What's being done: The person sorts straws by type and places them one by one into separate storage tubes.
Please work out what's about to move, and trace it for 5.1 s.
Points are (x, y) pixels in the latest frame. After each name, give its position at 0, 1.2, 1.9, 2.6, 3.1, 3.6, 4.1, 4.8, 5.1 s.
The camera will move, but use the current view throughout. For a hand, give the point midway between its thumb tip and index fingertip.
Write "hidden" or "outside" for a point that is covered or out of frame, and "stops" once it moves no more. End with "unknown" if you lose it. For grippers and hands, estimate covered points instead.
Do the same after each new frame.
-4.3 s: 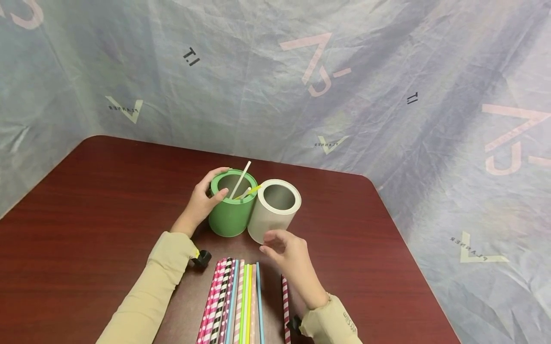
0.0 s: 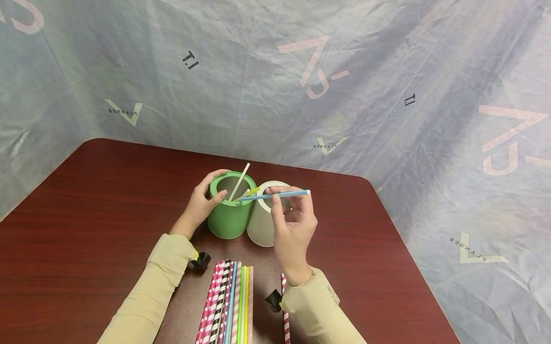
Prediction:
light blue straw: (272, 196) (254, 189) (242, 197) stops
pale pink patterned straw: (251, 307) (251, 307) (251, 307) (251, 307) (251, 307) (251, 307) (252, 308) (264, 310) (264, 310)
right hand: (276, 192) (254, 186) (249, 186) (258, 192) (258, 218) (246, 264) (248, 270) (254, 278) (254, 284)

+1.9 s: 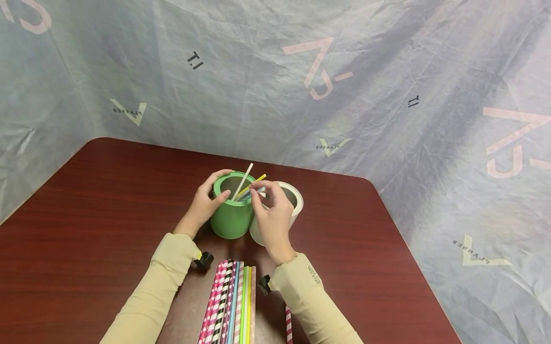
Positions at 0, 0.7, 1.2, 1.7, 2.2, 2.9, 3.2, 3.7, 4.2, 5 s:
pale pink patterned straw: (253, 307) (253, 307) (253, 307) (253, 307) (257, 307) (273, 310) stops
right hand: (253, 187) (263, 192) (262, 218) (249, 264) (251, 270) (257, 278) (257, 284) (256, 287) (257, 285) (260, 274)

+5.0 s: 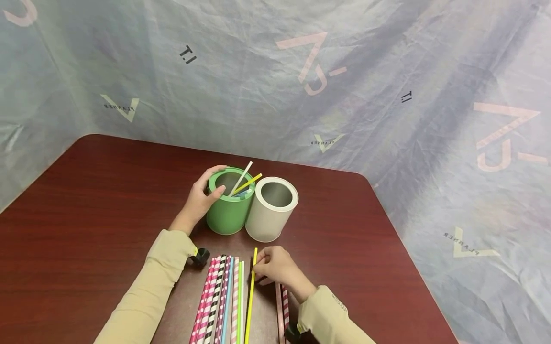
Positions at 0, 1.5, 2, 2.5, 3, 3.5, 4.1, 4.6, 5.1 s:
yellow straw: (251, 297) (265, 236) (278, 190) (253, 188) (242, 186) (241, 187) (239, 191) stops
right hand: (255, 269) (272, 221) (295, 187) (263, 182) (247, 177) (243, 180) (247, 180) (260, 206) (251, 246)

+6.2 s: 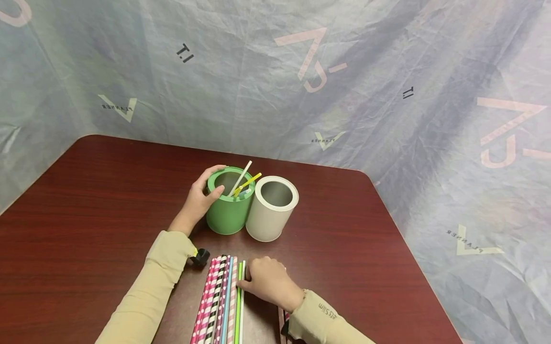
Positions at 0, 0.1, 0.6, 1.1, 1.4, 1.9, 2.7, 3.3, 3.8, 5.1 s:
white straw: (242, 303) (242, 303) (246, 303) (248, 295) (254, 287) (257, 274) (269, 226) (270, 189) (264, 186) (240, 192)
right hand: (245, 286) (245, 288) (242, 289) (252, 268) (257, 261) (257, 249) (269, 218) (276, 183) (270, 183) (241, 187)

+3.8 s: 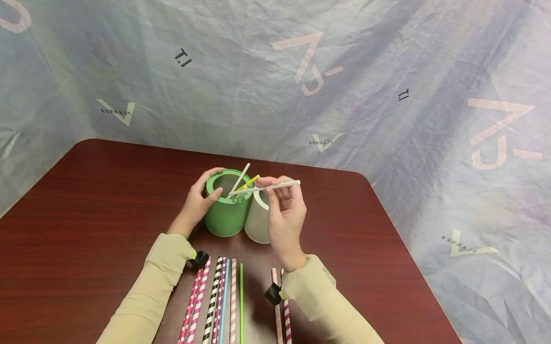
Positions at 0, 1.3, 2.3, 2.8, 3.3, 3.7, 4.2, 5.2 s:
white straw: (263, 188) (239, 194) stops
lime green straw: (242, 305) (242, 305) (242, 305) (242, 305) (242, 305) (242, 305) (247, 306) (256, 299)
right hand: (268, 185) (240, 189) (252, 218) (248, 235) (244, 261) (243, 286) (246, 299) (253, 285)

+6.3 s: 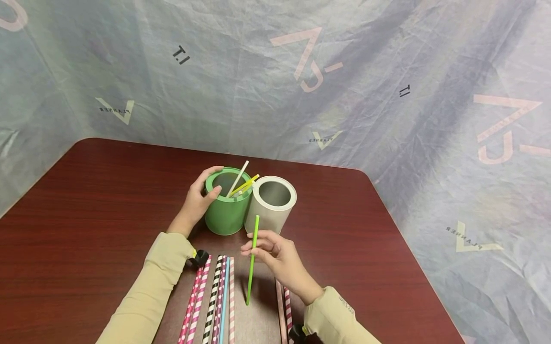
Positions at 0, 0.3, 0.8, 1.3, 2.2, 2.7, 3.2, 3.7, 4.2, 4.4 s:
lime green straw: (252, 260) (257, 249) (270, 222) (268, 200) (256, 189) (248, 190) (241, 189) (240, 191) stops
right hand: (248, 245) (256, 238) (270, 217) (270, 198) (255, 186) (248, 187) (239, 186) (239, 191) stops

